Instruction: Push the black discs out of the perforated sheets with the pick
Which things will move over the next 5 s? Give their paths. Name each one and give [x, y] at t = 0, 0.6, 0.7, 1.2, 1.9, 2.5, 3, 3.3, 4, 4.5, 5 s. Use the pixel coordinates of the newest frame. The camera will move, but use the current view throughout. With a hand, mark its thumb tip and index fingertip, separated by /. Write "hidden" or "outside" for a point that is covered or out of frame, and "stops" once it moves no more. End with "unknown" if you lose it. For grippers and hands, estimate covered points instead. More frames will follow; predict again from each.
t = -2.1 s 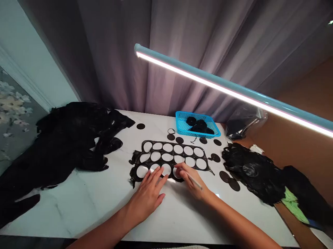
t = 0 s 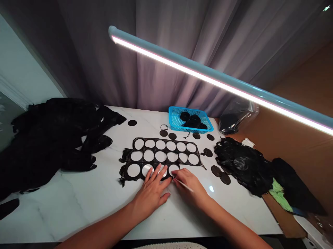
white pen-shaped pick: [183, 185] [187, 159] [177, 168] [173, 174] [181, 150] [161, 173] [158, 201] [178, 144] [146, 170] [144, 171] [144, 176]
black perforated sheet: [161, 157] [162, 156] [162, 157] [162, 158] [162, 156] [164, 158] [164, 158] [164, 159] [167, 159] stops
left hand: [167, 192]/[173, 179] [160, 195]/[166, 178] [158, 197]/[162, 179] [156, 197]/[160, 181] [155, 197]/[159, 181] [145, 198]/[146, 183] [144, 197]/[147, 184] [142, 198]/[146, 184] [133, 198]/[134, 185] stops
right hand: [175, 180]/[172, 180] [174, 160]/[177, 165] [166, 170]/[170, 174] [161, 177]/[165, 181] [181, 152]/[179, 154] [148, 179]/[153, 181] [148, 184]/[147, 186] [170, 143]/[170, 147] [132, 177]/[141, 178] [133, 175]/[141, 177] [131, 182]/[140, 183]

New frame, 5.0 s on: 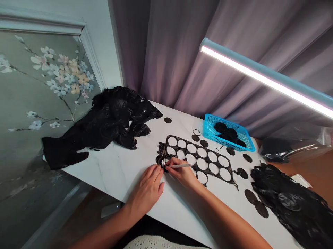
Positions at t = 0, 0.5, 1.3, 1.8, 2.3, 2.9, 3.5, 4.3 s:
white pen-shaped pick: [178, 166] [178, 172] [173, 186] [229, 164] [257, 169] [259, 172] [277, 176] [259, 173]
black perforated sheet: [196, 160] [196, 160] [194, 160] [190, 157] [190, 152] stops
bunch of black rings: hidden hidden hidden hidden [224, 165] [224, 165] [227, 137] hidden
left hand: [163, 182]/[166, 170] [162, 181]/[165, 170] [160, 181]/[165, 171] [173, 172]/[179, 163] [224, 165]/[225, 166] [220, 162]/[223, 163] [232, 135]/[228, 139] [195, 152]/[195, 148]
right hand: [166, 167]/[173, 171] [168, 170]/[168, 171] [165, 174]/[164, 174] [210, 160]/[215, 166] [240, 164]/[242, 171] [243, 165]/[245, 172] [257, 163]/[255, 172] [239, 164]/[237, 172]

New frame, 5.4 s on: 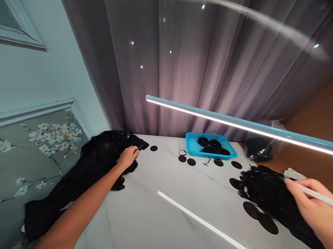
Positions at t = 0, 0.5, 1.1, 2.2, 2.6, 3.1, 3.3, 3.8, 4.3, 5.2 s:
white pen-shaped pick: [312, 193] [220, 193] [230, 208] outside [177, 188] [217, 190] [258, 188] [233, 175] [231, 175] [253, 186]
black perforated sheet with discs: [129, 147] [187, 201] [189, 197] [190, 195] [189, 198] [180, 190] [184, 189] [179, 186] stops
black disc: hidden hidden hidden hidden hidden hidden [214, 176] [214, 176] [214, 176] [233, 183]
left hand: [143, 151]/[143, 150] [173, 189]/[178, 184] [163, 160]/[162, 161] [149, 178]/[150, 181] [157, 168]/[156, 171] [152, 168]/[152, 165] [164, 171]/[166, 167] [210, 188]/[213, 180] [209, 187]/[213, 180] [210, 190]/[215, 185]
right hand: [278, 177]/[284, 184] [208, 178]/[209, 183] [217, 198]/[228, 198] [233, 211]/[249, 222] [174, 181]/[178, 181] [206, 176]/[203, 175] [237, 173]/[226, 172] [218, 175]/[221, 178] [218, 177]/[221, 179] [239, 181]/[239, 185]

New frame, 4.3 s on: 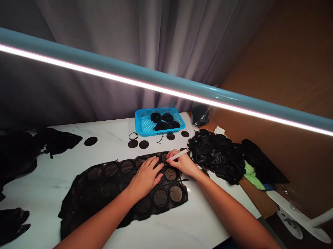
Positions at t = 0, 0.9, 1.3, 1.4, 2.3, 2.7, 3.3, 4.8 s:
white pen-shaped pick: [178, 155] [194, 161] [186, 174] [185, 174] [185, 175] [176, 191] [194, 192] [220, 195]
black disc: [165, 158] [181, 160] hidden hidden hidden hidden hidden hidden
left hand: [160, 174]/[164, 165] [161, 179]/[165, 170] [162, 198]/[170, 184] [162, 197]/[171, 184] [162, 197]/[171, 184] [162, 197]/[170, 184] [163, 222]/[176, 205] [171, 230]/[179, 202]
right hand: [168, 161]/[170, 162] [184, 159]/[185, 163] [173, 177]/[177, 183] [173, 177]/[177, 183] [172, 179]/[176, 183] [177, 176]/[174, 179] [179, 198]/[185, 202] [204, 181]/[205, 188]

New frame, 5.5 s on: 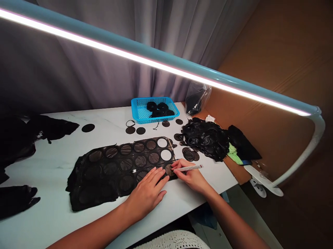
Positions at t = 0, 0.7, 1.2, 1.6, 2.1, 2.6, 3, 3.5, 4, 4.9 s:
white pen-shaped pick: [189, 168] [188, 168] [185, 170] [197, 155] [172, 173] [170, 174] [170, 175] [184, 152] [165, 156] [169, 137]
black disc: [170, 170] [170, 170] [170, 170] [190, 152] hidden hidden hidden hidden hidden hidden
black disc: hidden hidden hidden hidden [156, 176] [156, 176] [156, 176] [174, 146] hidden hidden
black disc: [153, 158] [153, 158] [153, 158] [153, 158] [153, 158] [153, 158] [153, 158] [153, 158] [153, 158] [158, 137]
left hand: [165, 190]/[170, 179] [169, 202]/[173, 178] [166, 201]/[173, 180] [164, 200]/[172, 181] [150, 205]/[158, 187] [149, 206]/[158, 187] [149, 206]/[158, 187] [151, 206]/[157, 187] [151, 186]/[154, 168] [150, 178]/[151, 163]
right hand: [175, 170]/[178, 174] [174, 171]/[179, 176] [172, 174]/[177, 178] [191, 155]/[188, 157] [161, 178]/[162, 181] [159, 181]/[165, 184] [158, 182]/[163, 185] [173, 151]/[171, 153] [155, 163]/[158, 165] [161, 139]/[162, 142]

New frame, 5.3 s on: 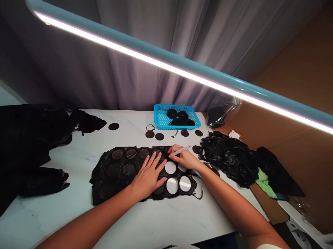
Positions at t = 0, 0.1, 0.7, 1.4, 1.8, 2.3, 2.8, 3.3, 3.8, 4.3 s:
white pen-shaped pick: [180, 151] [179, 151] [194, 139] [165, 150] [165, 154] [179, 148] [169, 169] [168, 177] [174, 188] [172, 190]
black disc: [167, 153] [167, 153] [184, 138] hidden hidden hidden hidden hidden hidden hidden
black disc: [156, 152] [156, 152] [156, 152] [156, 152] [156, 152] [167, 146] hidden hidden hidden hidden
right hand: [170, 156]/[171, 158] [170, 155]/[171, 157] [186, 140]/[184, 142] [157, 158]/[158, 159] [155, 159]/[156, 162] [170, 148]/[169, 150] [158, 174]/[162, 178] [165, 166]/[163, 169] [162, 191]/[161, 193] [160, 196]/[162, 199]

